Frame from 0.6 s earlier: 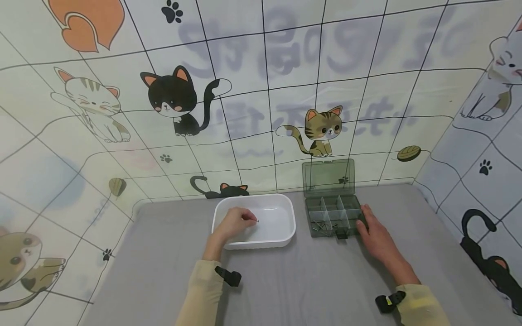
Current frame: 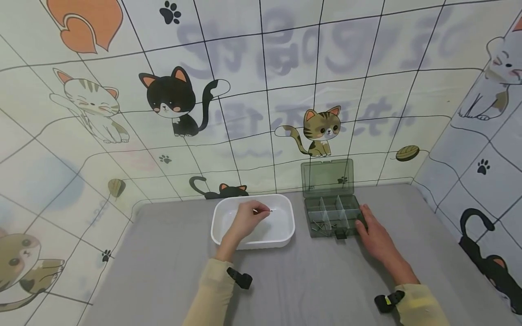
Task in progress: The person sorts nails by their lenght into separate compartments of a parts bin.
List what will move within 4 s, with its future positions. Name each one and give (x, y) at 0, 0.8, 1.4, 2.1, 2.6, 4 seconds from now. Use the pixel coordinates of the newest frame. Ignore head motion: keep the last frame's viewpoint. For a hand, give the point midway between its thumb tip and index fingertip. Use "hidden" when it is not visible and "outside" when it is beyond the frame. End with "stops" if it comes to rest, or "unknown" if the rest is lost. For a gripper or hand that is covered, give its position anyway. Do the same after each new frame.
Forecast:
small metal nail: (271, 211) (304, 208) (327, 211) hidden hidden hidden
left hand: (273, 213) (306, 208) (329, 212) (342, 213) (336, 213) (309, 184)
right hand: (363, 214) (363, 214) (362, 214) (363, 213) (362, 214) (359, 182)

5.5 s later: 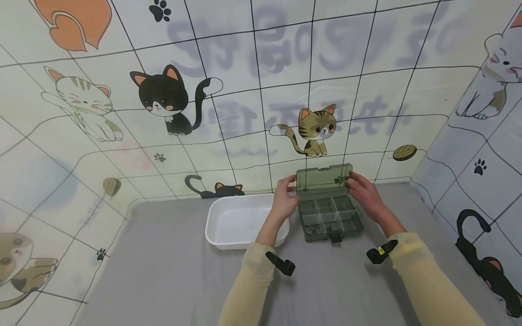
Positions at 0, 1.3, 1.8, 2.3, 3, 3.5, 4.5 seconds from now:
translucent green parts box with hinged lid: (328, 207) (331, 218) stops
left hand: (301, 186) (320, 221) (320, 230) (319, 232) stops
right hand: (353, 176) (352, 219) (351, 227) (351, 229) (347, 235) (342, 229) (340, 228)

